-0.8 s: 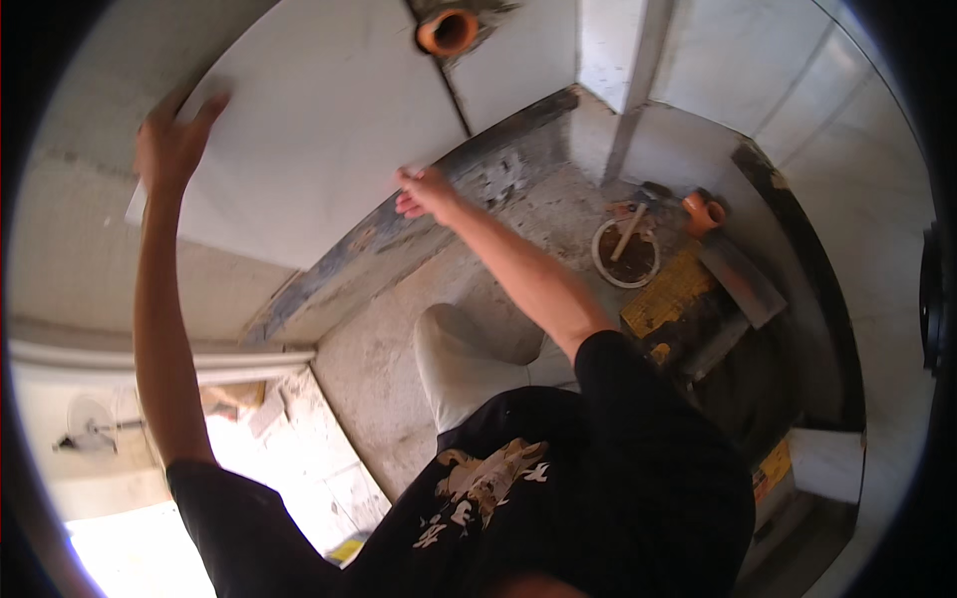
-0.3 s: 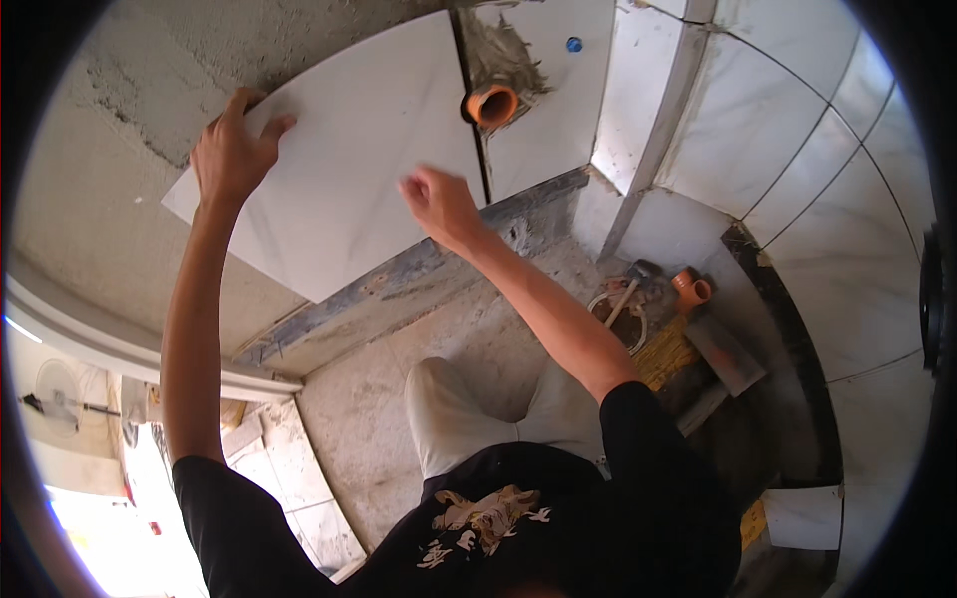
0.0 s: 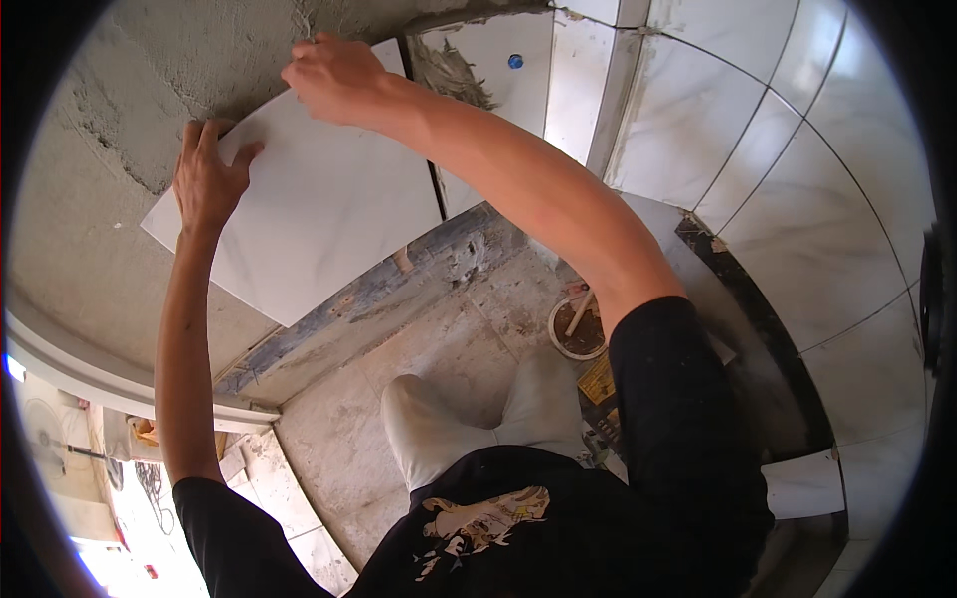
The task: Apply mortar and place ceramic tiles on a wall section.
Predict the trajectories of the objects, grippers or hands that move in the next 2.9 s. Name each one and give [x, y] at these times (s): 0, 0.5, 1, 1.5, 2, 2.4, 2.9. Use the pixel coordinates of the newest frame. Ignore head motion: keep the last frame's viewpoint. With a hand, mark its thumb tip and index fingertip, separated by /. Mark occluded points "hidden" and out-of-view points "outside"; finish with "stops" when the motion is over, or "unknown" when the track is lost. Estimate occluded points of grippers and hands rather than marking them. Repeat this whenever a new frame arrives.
large white marble-patterned tile: [302, 187] [298, 192] [296, 193] [282, 196] [305, 184] stops
left hand: [253, 141]/[225, 121] [252, 284]/[222, 297] [286, 314]/[279, 320] [279, 314]/[277, 315] [293, 305]/[292, 308] [289, 305]/[284, 310] [285, 312]/[280, 314]
right hand: [307, 82]/[302, 79] [328, 59]/[327, 62] [358, 75]/[367, 70] [326, 54]/[326, 54] [349, 53]/[344, 41] [321, 73]/[322, 57] [323, 73]/[328, 65]

